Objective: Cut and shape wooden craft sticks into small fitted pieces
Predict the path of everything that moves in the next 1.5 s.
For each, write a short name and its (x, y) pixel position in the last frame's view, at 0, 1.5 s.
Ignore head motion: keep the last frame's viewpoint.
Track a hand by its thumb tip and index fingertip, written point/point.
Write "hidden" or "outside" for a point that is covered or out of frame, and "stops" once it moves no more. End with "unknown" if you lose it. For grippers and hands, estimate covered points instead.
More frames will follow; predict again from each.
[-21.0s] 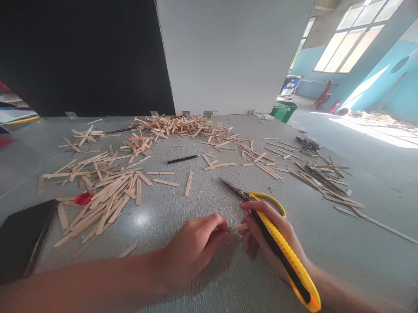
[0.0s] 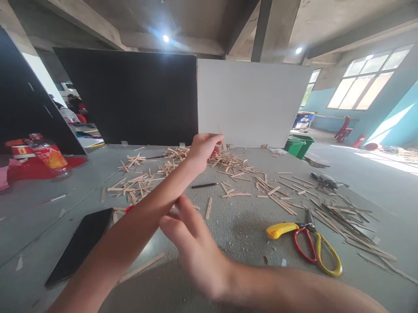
notched wooden craft stick: (219, 136) (202, 174)
left hand: (224, 133)/(222, 133) (220, 190)/(217, 197)
right hand: (164, 214)/(164, 190) (234, 182)/(230, 193)

